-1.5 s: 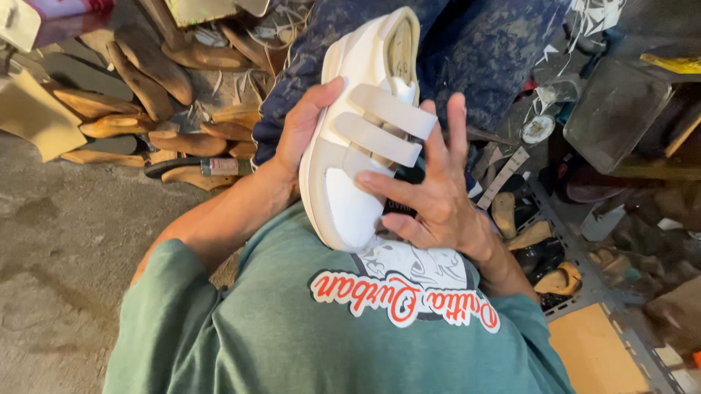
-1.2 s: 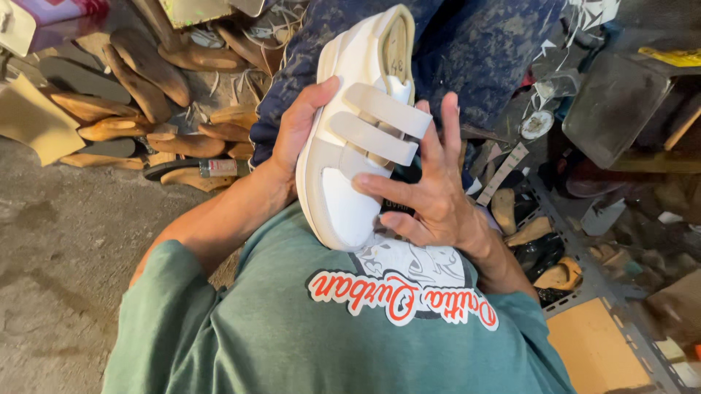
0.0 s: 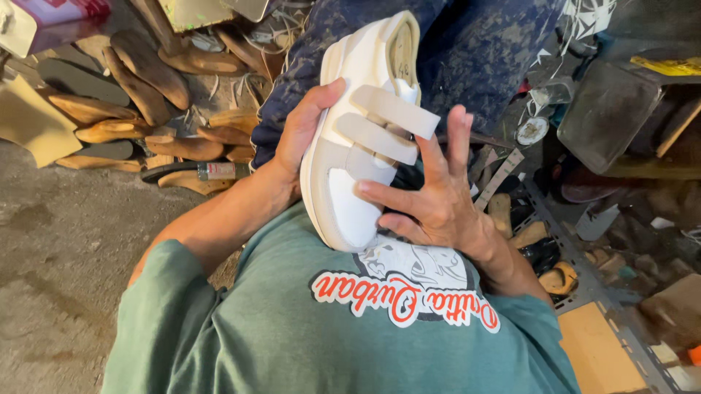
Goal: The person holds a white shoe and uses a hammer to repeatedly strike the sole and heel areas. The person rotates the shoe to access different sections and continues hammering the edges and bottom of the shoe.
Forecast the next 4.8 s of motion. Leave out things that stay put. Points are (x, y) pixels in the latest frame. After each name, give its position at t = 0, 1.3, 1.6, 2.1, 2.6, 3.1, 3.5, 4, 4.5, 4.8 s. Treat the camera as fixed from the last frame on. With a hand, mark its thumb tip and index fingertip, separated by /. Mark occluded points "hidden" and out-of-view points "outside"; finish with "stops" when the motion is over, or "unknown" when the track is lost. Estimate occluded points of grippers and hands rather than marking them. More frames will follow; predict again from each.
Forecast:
white velcro-strap shoe: (359, 131) (408, 88) (484, 44) (535, 70) (533, 60) (546, 46) (530, 64) (496, 54) (517, 45) (533, 45)
left hand: (340, 90)/(391, 110) (351, 95)/(406, 54) (356, 133)/(363, 111) (496, 115)/(508, 42) (495, 108)/(502, 38) (499, 100)/(504, 32) (490, 116)/(494, 48) (448, 92)/(469, 57) (484, 97)/(483, 36) (496, 103)/(495, 35)
right hand: (391, 228)/(365, 192) (482, 212)/(506, 121) (551, 63)/(576, 51) (499, 122)/(525, 58) (497, 91)/(526, 34) (506, 137)/(518, 85) (544, 147)/(560, 123) (529, 129)/(505, 101) (510, 126)/(500, 88) (494, 90)/(527, 43)

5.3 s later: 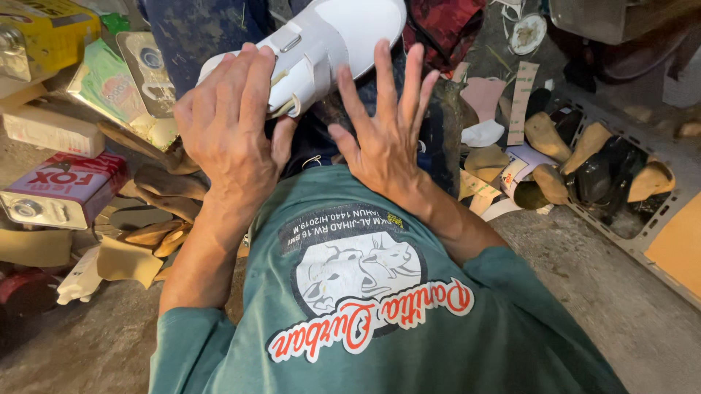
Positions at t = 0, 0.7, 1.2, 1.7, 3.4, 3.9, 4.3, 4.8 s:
white velcro-strap shoe: (303, 57) (308, 66) (303, 71) (347, 37) hidden hidden hidden hidden
wooden-handled metal hammer: (374, 162) (374, 162) (374, 162) (374, 162) (374, 162) (374, 162) (374, 162) (383, 150)
left hand: (289, 123)/(266, 55) (295, 119)/(267, 59) (263, 111)/outside (350, 42)/outside (315, 3)/outside (317, 20)/outside (308, 33)/outside (236, 161)/(233, 46)
right hand: (330, 121)/(334, 82) (423, 103)/(442, 55) (433, 108)/(457, 68) (362, 201)/(405, 144) unknown

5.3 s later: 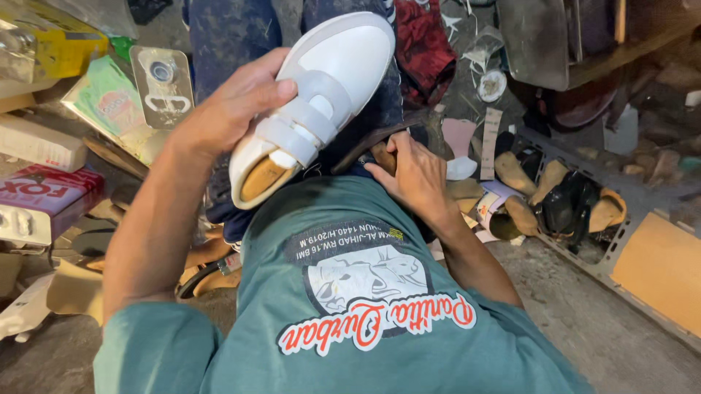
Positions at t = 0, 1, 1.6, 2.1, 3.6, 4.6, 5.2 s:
white velcro-strap shoe: (312, 107) (290, 83) (292, 81) (300, 78) (299, 84) (293, 91) (294, 88)
wooden-handled metal hammer: (383, 151) (486, 63) (485, 63) (481, 48) (484, 93) (436, 90) (478, 70)
left hand: (295, 91)/(317, 68) (326, 110)/(292, 60) (329, 108)/(296, 62) (332, 104)/(300, 60) (361, 103)/(337, 41) (361, 102)/(331, 57) (359, 111)/(333, 43)
right hand: (372, 170)/(397, 157) (421, 73)/(434, 64) (420, 71)/(424, 56) (425, 47)/(436, 55) (461, 89)/(449, 90) (403, 77)/(415, 63) (442, 74)/(450, 55)

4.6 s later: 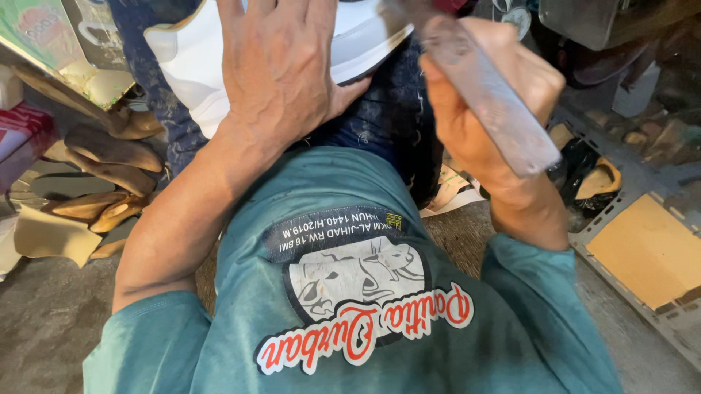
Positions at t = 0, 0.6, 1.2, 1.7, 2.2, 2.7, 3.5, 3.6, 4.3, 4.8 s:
white velcro-strap shoe: (274, 53) (275, 50) (275, 49) (294, 31) (296, 26) (300, 26) (310, 20) (326, 26) (329, 103) (324, 59)
wooden-handled metal hammer: (460, 60) (521, 33) (575, 28) (522, 58) (547, 29) (549, 8) outside outside (537, 228) (694, 238)
left hand: (364, 71)/(326, 8) (360, 83)/outside (379, 79)/(340, 3) (402, 50)/(362, 6) (401, 54)/(363, 4) (403, 55)/(365, 6) (410, 59)/(376, 5) (414, 85)/(381, 15) (352, 183)/(352, 121) (392, 115)/(396, 57)
right hand: (431, 68)/(447, 39) (479, 56)/(494, 28) (522, 35)/(521, 35) (485, 65)/(477, 51) (502, 41)/(486, 59) (511, 16)/(480, 61) outside/(505, 10) outside/(499, 36) (493, 232)/(495, 199) (627, 244)/(612, 206)

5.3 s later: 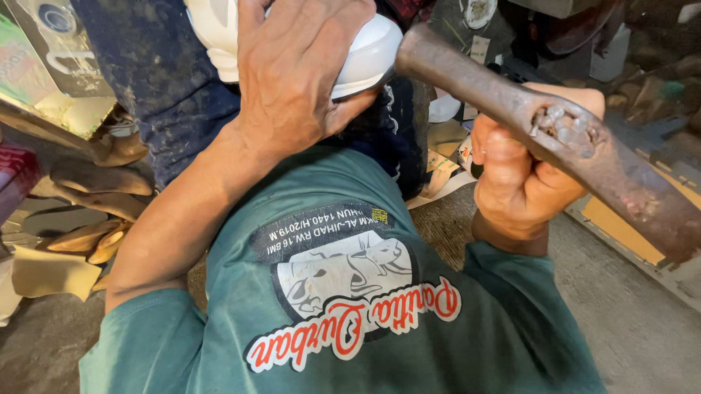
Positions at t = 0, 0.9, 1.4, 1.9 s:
white velcro-strap shoe: (294, 38) (290, 36) (296, 92) (280, 101)
wooden-handled metal hammer: (564, 129) (514, 64) (529, 48) (551, 229)
left hand: (388, 85)/(368, 17) (376, 100)/(363, 28) (329, 215)/(346, 112) (306, 212)/(290, 129)
right hand: (497, 130)/(505, 117) (482, 83)/(472, 114) (489, 78)/(476, 93) (552, 272)/(493, 230)

